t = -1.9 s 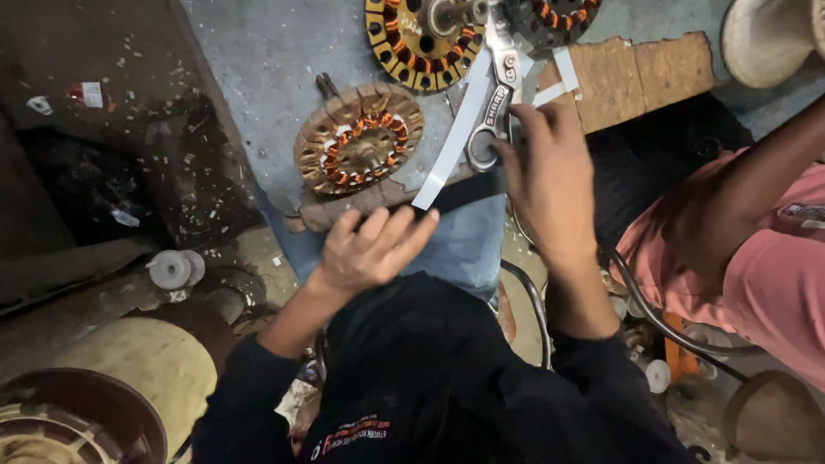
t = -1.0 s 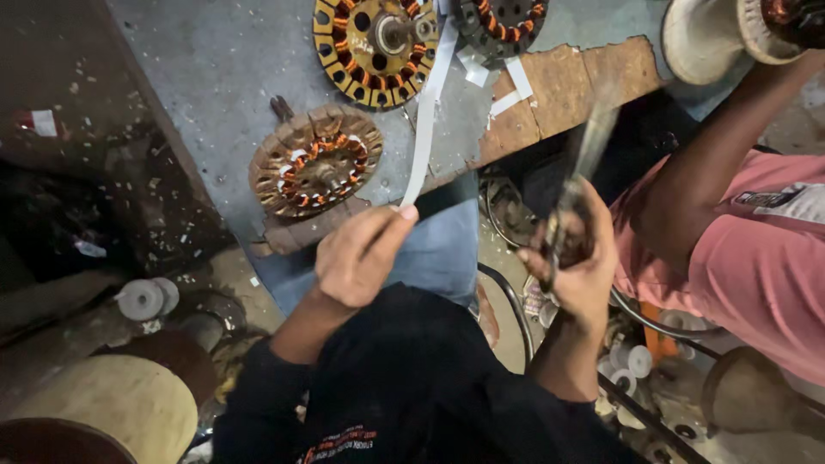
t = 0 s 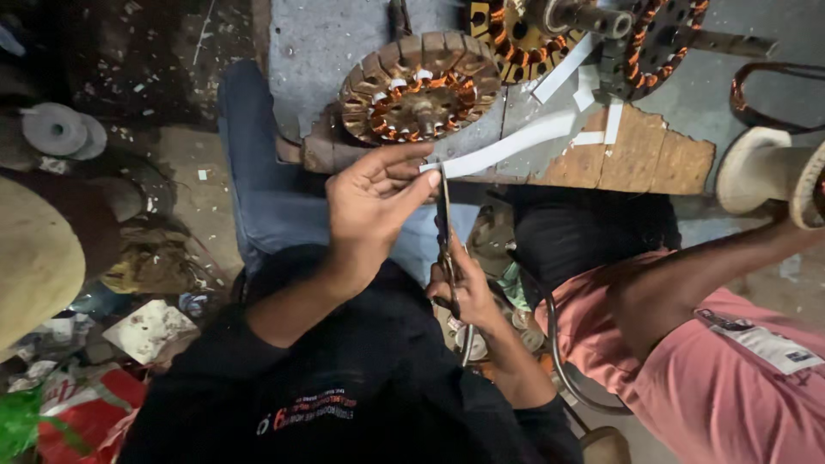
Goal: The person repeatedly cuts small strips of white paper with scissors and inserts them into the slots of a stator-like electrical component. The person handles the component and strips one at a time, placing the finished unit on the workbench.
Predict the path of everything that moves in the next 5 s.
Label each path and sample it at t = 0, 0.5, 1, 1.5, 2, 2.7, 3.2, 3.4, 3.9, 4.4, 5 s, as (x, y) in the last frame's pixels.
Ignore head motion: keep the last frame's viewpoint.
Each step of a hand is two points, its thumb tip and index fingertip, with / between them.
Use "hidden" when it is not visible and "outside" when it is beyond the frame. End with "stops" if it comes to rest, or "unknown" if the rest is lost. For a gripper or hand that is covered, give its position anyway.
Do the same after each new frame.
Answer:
metal scissors: (446, 245) (551, 177) (574, 109) stops
grey-brown stator with copper windings and shaft: (420, 90) (420, 90) (420, 90) (420, 90) (399, 100) (426, 148) (430, 151) (431, 150) (436, 156) (435, 172) (429, 179)
long white paper strip: (503, 147) (534, 89) stops
small white paper piece: hidden (430, 179) (450, 193) (512, 193) (494, 187) (463, 176) (463, 169) (462, 168) (462, 177) hidden hidden
left hand: (431, 179)/(429, 147) (425, 187)/(429, 166) (441, 201)/(451, 179) (441, 128)/(434, 76) (401, 113)/(395, 64) (439, 173)/(447, 124) (438, 174)/(452, 130) (436, 169)/(453, 130) (437, 178)/(453, 133) (441, 206)/(451, 157) (443, 221)/(438, 156)
right hand: (425, 289)/(444, 223) (501, 238)/(546, 187) (519, 157)/(597, 109) (517, 192)/(530, 182) (493, 140)/(505, 129) (455, 186)/(467, 182) (471, 176)/(475, 164) (459, 182)/(465, 165) (461, 203)/(454, 175) (454, 197)/(517, 154) (453, 196)/(465, 162)

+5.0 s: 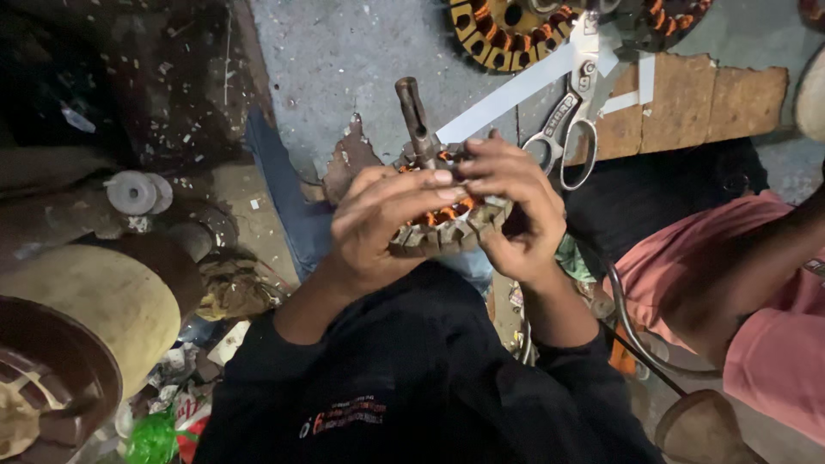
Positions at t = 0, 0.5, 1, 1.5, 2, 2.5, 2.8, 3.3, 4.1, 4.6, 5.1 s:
metal scissors: (581, 88) (581, 88) (581, 88) (581, 88) (581, 88) (625, 185) (622, 185) (698, 270) (506, 250) (503, 228) (611, 134)
grey-brown stator with copper windings and shaft: (442, 209) (439, 190) (433, 150) (405, 119) (423, 105) stops
long white paper strip: (500, 101) (500, 101) (500, 101) (500, 101) (500, 101) (500, 101) (608, 157) (612, 216) (550, 160) (536, 117) (526, 88)
left hand: (464, 248)/(442, 191) (458, 224)/(435, 163) (438, 201)/(423, 132) (425, 135)/(412, 88) (490, 225)/(502, 167) (468, 190)/(496, 142) (481, 193)/(512, 144) (505, 215)/(523, 184) (481, 188)/(477, 150) (482, 181)/(475, 144) (477, 201)/(487, 176)
right hand: (471, 220)/(476, 184) (451, 197)/(469, 207) (479, 165)/(484, 162) (471, 146)/(464, 123) (565, 162)/(611, 116) (601, 263)/(630, 243) (582, 260)/(613, 243) (593, 297)/(695, 270) (489, 290)/(503, 218) (484, 269)/(496, 211) (562, 186)/(631, 133)

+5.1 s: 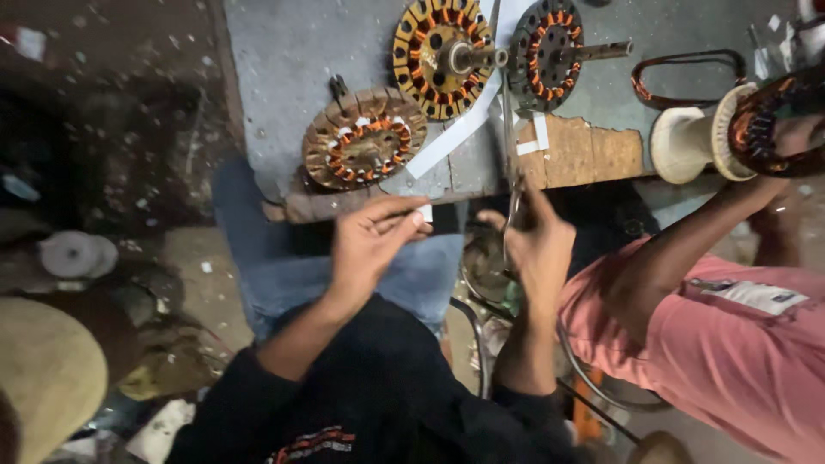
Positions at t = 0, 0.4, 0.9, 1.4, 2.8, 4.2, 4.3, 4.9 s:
metal scissors: (513, 174) (510, 126) stops
grey-brown stator with copper windings and shaft: (365, 139) (365, 139) (375, 159) (389, 186) (397, 217) (393, 180) (384, 185) (384, 191)
small white paper piece: (424, 214) (437, 233) (452, 204) (420, 197) hidden hidden hidden hidden
left hand: (415, 218)/(423, 201) (433, 236)/(434, 208) (386, 169)/(382, 130) (404, 206)/(404, 158) (415, 241)/(404, 176) (409, 226)/(402, 158) (410, 219)/(404, 158) (408, 213)/(398, 150)
right hand: (483, 217)/(527, 174) (450, 245)/(459, 216) (451, 209)/(467, 191) (418, 207)/(427, 198) (415, 219)/(423, 171) (403, 198)/(443, 159) (402, 187)/(426, 151) (409, 192)/(412, 159)

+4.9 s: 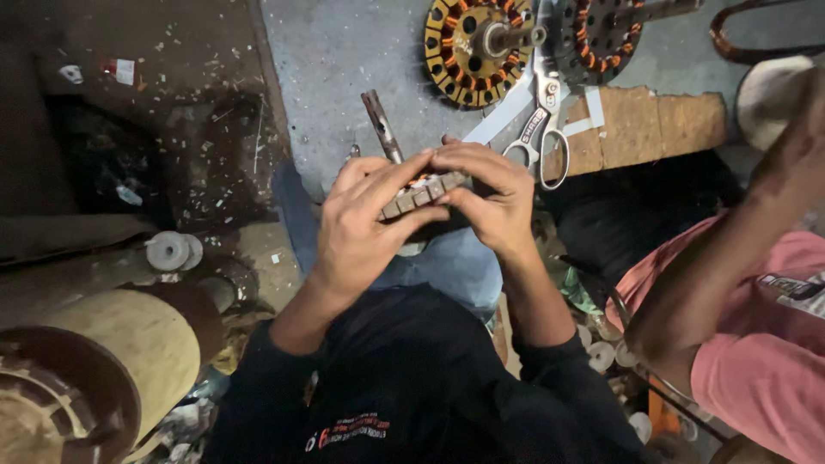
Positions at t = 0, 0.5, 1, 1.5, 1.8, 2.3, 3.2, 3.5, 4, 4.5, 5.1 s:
grey-brown stator with copper windings and shaft: (418, 191) (413, 194) (399, 187) (397, 178) (396, 168) (389, 155) (396, 138) (405, 131) (413, 124) (432, 161) (396, 102)
left hand: (439, 217)/(420, 154) (430, 211)/(407, 170) (411, 209)/(390, 168) (401, 199)/(380, 161) (392, 185)/(375, 149) (393, 163)/(376, 127) (335, 131)/(375, 105) (342, 130)/(382, 105) (357, 124)/(392, 115) (356, 127)/(368, 98) (387, 75)/(392, 57)
right hand: (441, 192)/(440, 158) (442, 193)/(440, 159) (441, 195)/(441, 142) (440, 186)/(433, 140) (430, 184)/(430, 131) (398, 198)/(438, 102) (369, 183)/(454, 81) (370, 175)/(453, 72) (383, 147)/(452, 68) (499, 127)/(473, 96) (555, 150)/(576, 120)

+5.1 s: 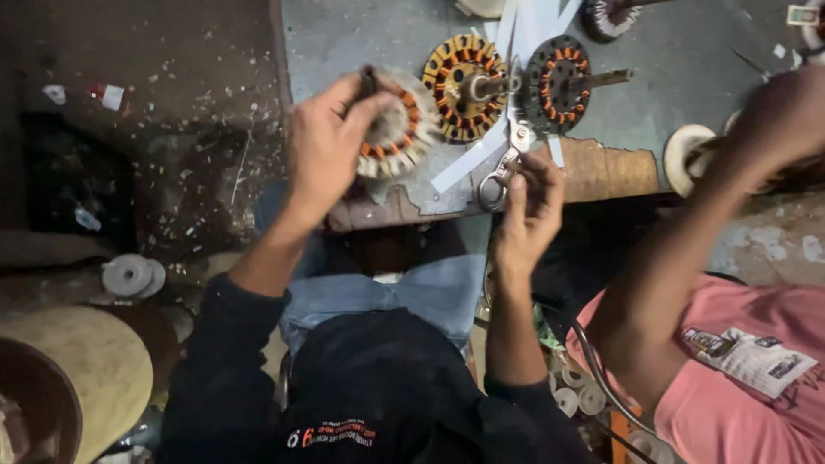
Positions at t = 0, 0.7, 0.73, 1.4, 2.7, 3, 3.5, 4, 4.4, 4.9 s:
metal scissors: (520, 139) (529, 185) (528, 193) (447, 289) (511, 168) (501, 156) stops
grey-brown stator with copper windings and shaft: (384, 124) (373, 97) (373, 97) (373, 97) (373, 97) (373, 97) (373, 97) (356, 125) (366, 144) (366, 143)
long white paper strip: (467, 162) (467, 162) (467, 162) (479, 183) (457, 194) stops
small white paper piece: hidden hidden hidden hidden (443, 218) (448, 237) (455, 244) (474, 245) (405, 169) hidden
left hand: (378, 101)/(383, 88) (434, 231)/(445, 192) (431, 231)/(442, 195) (426, 201)/(425, 185) (436, 225)/(438, 206) (439, 241)/(440, 229) (447, 241)/(450, 228) (358, 113)/(363, 97) (382, 169)/(391, 139) (388, 166)/(393, 137)
right hand: (513, 173)/(529, 152) (527, 227)/(544, 206) (528, 238)/(545, 213) (440, 342)/(449, 280) (481, 202)/(523, 168) (455, 244)/(462, 223) (462, 249)/(461, 241) (477, 237)/(478, 233) (419, 182)/(415, 168) (405, 184)/(410, 163)

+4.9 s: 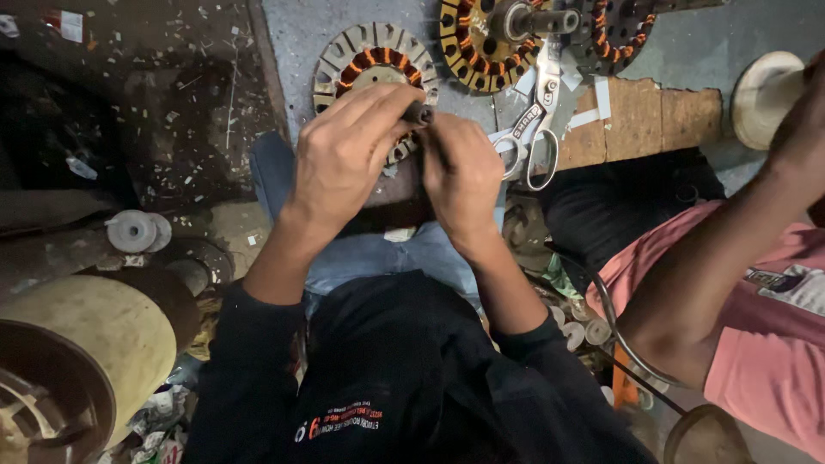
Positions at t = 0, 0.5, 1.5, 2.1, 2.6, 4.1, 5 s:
metal scissors: (547, 93) (547, 93) (623, 208) (581, 180) (603, 148) (576, 80) (576, 80)
grey-brown stator with copper windings and shaft: (376, 93) (375, 94) (361, 82) stops
small white paper piece: hidden hidden (588, 104) (588, 104) (567, 150) (543, 209) (452, 177)
left hand: (406, 121)/(411, 84) (405, 128)/(410, 89) (569, 160)/(598, 116) (580, 189)/(584, 169) (555, 183)/(568, 159) (543, 214)/(551, 199) (436, 206)/(432, 177)
right hand: (427, 138)/(433, 113) (519, 160)/(541, 124) (600, 272)/(634, 254) (578, 244)/(600, 209) (611, 217)/(633, 179) (546, 210)/(554, 204) (467, 171)/(469, 165)

